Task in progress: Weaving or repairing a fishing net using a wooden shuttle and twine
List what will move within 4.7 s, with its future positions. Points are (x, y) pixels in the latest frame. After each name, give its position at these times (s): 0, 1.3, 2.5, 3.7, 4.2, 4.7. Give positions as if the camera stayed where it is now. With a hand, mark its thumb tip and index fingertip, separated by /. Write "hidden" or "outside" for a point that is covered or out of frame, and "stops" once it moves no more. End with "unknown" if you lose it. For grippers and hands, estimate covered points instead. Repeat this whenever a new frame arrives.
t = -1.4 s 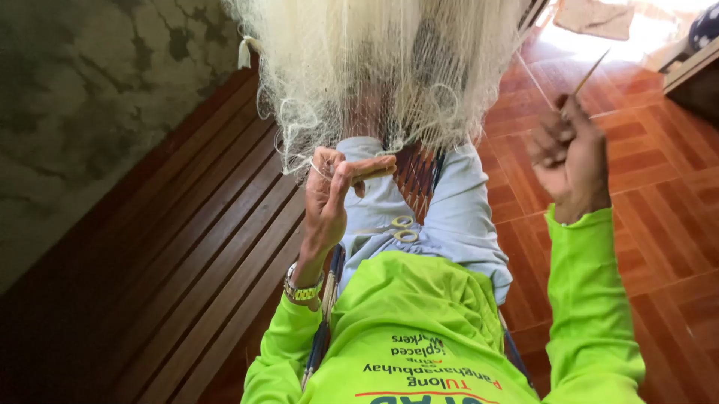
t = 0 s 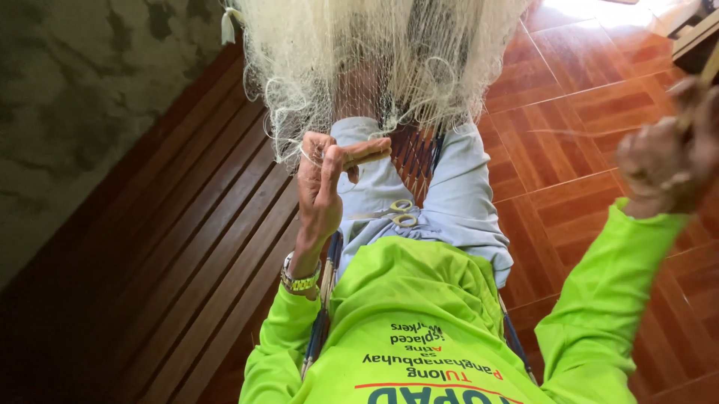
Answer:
wooden netting shuttle: (697, 95) (414, 144) (402, 144) hidden (426, 131) (516, 138)
white fishing net: (376, 58) (371, 53) (376, 57) (367, 44) (386, 47) (382, 38)
left hand: (334, 147)/(335, 158) (348, 155)/(356, 166) (378, 164)/(384, 157) (410, 158)/(426, 141) (326, 149)/(356, 160) (314, 146)/(341, 147)
right hand: outside/(684, 95) (437, 148)/(420, 136) (426, 142)/(413, 137) (437, 123)/(432, 112) (448, 130)/(436, 129) (506, 149)/(489, 150)

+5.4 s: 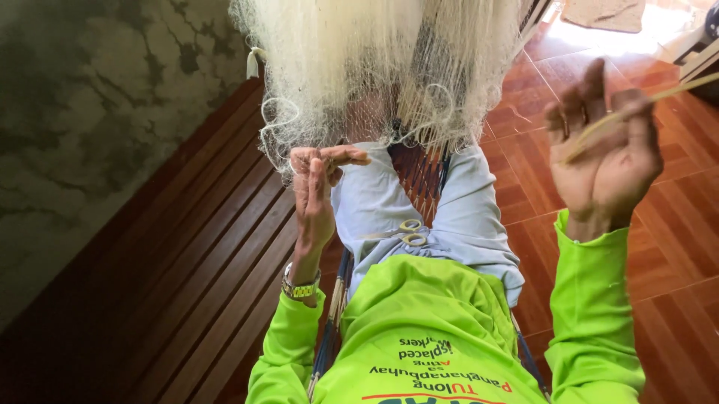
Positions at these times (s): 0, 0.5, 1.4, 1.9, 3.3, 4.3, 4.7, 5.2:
wooden netting shuttle: (629, 112) (605, 198) (486, 189) (484, 194) (561, 189) (400, 164) (397, 173) (397, 166)
white fishing net: (376, 67) (376, 65) (377, 87) (384, 84) (374, 70) stops
left hand: (315, 161)/(349, 154) (326, 154)/(342, 157) (405, 156)/(406, 145) (409, 154)/(413, 140) (324, 169)/(339, 169) (338, 177)/(353, 181) (333, 183)/(350, 187) (344, 186)/(356, 194)
right hand: (644, 106)/(633, 107) (599, 197)/(588, 201) (505, 195)/(498, 202) (503, 202)/(494, 205) (533, 208)/(534, 199) (418, 168)/(409, 163) (414, 175)/(405, 170) (417, 167)/(407, 162)

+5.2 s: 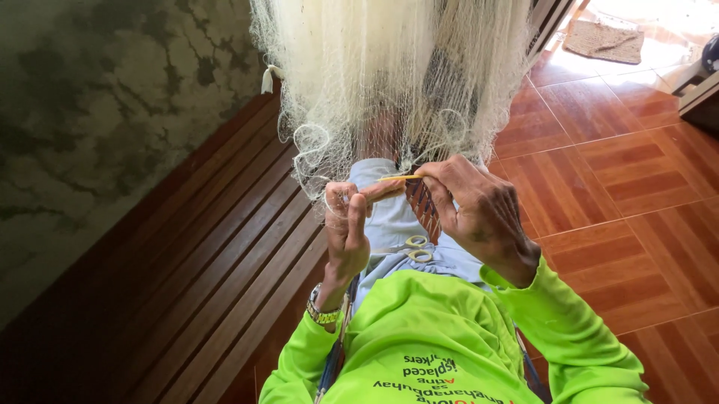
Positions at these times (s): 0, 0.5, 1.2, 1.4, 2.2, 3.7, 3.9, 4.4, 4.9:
wooden netting shuttle: (408, 176) (404, 176) (393, 183) (388, 193) (364, 179) (547, 229) (511, 224) (462, 357) (457, 324)
left hand: (355, 193)/(366, 202) (359, 192)/(368, 201) (363, 196)/(370, 200) (364, 199)/(375, 203) (363, 203)/(379, 191) (358, 185)/(368, 186) (359, 185)/(370, 186) (374, 189)/(357, 190) (388, 187)/(359, 180)
right hand: (428, 178)/(418, 173) (425, 179)/(417, 175) (417, 184)/(406, 176) (395, 201)/(399, 162) (374, 192)/(370, 172) (553, 232)/(536, 230) (519, 236)/(507, 234) (472, 356)/(464, 361) outside

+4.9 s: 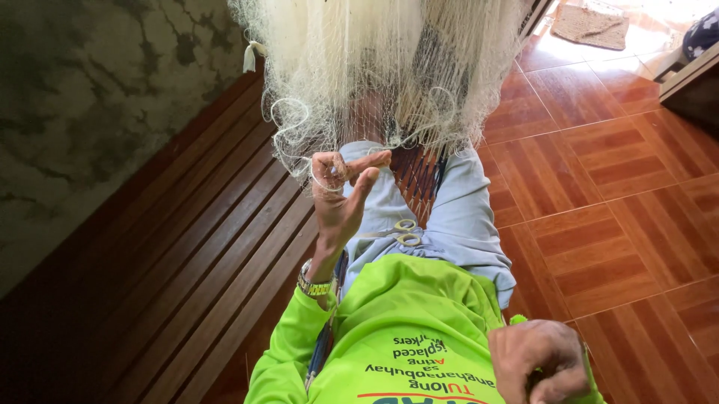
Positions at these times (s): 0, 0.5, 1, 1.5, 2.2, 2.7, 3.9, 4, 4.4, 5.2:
wooden netting shuttle: (446, 310) (441, 275) (435, 237) (482, 117) (402, 172) (405, 164) (385, 171) (385, 171) (384, 175) (385, 178)
left hand: (378, 173)/(348, 166) (355, 163)/(345, 169) (357, 176)/(351, 180) (358, 172)/(354, 175) (350, 178)/(345, 185) (349, 174)/(341, 182) (348, 176)/(349, 175) stops
right hand: outside (562, 249)/(562, 249) (464, 229)/(439, 229) (505, 128)/(503, 124) (417, 182)/(414, 175) (420, 171)/(418, 166) (404, 167)/(402, 163) (404, 166)/(404, 164) (406, 167)/(401, 166) (404, 179)/(399, 165)

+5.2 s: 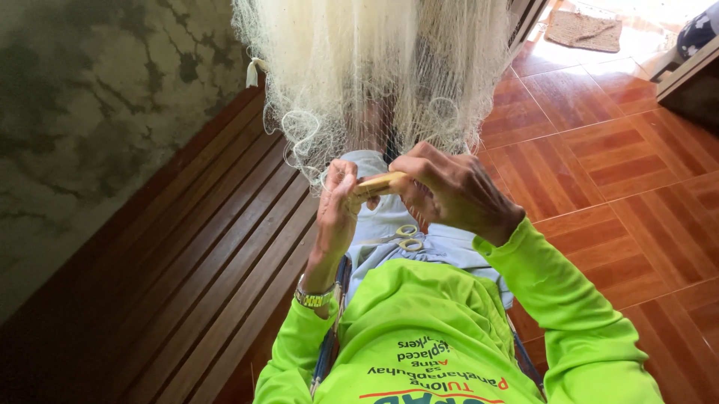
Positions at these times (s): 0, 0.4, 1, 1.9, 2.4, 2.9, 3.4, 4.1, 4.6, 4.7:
wooden netting shuttle: (382, 181) (390, 179) (372, 186) (380, 187) (382, 184) (371, 191) (372, 195) (421, 258) (436, 333) (440, 355)
left hand: (343, 178)/(346, 178) (308, 187)/(357, 183) (351, 193)/(355, 182) (355, 191)/(364, 187) (358, 184)/(372, 186) (349, 181)/(364, 189) (360, 180)/(369, 188) (344, 171)/(380, 163) (346, 168)/(368, 165) (345, 166)/(350, 173)
right hand: (400, 181)/(395, 168) (380, 205)/(369, 183) (375, 194)/(374, 176) (383, 192)/(379, 176) (385, 189)/(381, 174) (378, 194)/(372, 181) (346, 218)/(351, 195) (416, 271)/(416, 251) (419, 330)/(402, 331) (422, 354)/(398, 354)

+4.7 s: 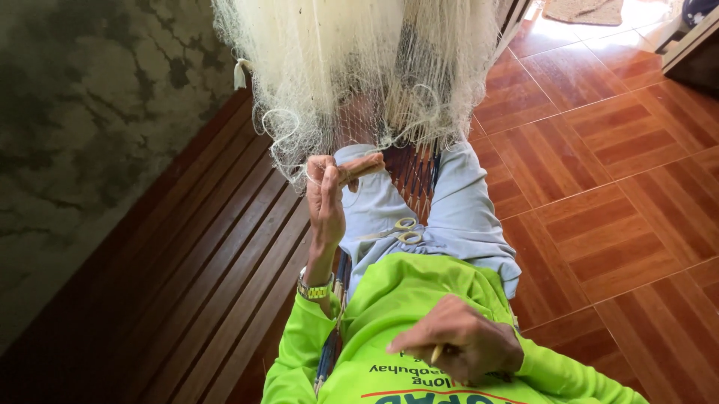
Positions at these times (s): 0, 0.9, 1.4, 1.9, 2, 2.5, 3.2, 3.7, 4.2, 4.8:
wooden netting shuttle: (438, 351) (545, 398) (571, 194) (445, 181) (430, 167) (396, 158) (423, 172) (414, 175) (407, 177) (459, 195)
left hand: (332, 165)/(339, 172) (360, 167)/(332, 165) (327, 164)/(333, 169) (313, 164)/(324, 171) (305, 165)/(317, 170) (307, 168)/(318, 171) (306, 170)/(319, 163) (317, 168)/(323, 177) (324, 169)/(335, 177) (320, 180)/(326, 182)
right hand: (421, 351)/(395, 353) outside (573, 215)/(551, 172) (448, 194)/(429, 175) (434, 184)/(418, 172) (392, 167)/(387, 169) (406, 177)/(404, 174) (399, 181)/(397, 176) (395, 183)/(391, 178) (442, 199)/(438, 201)

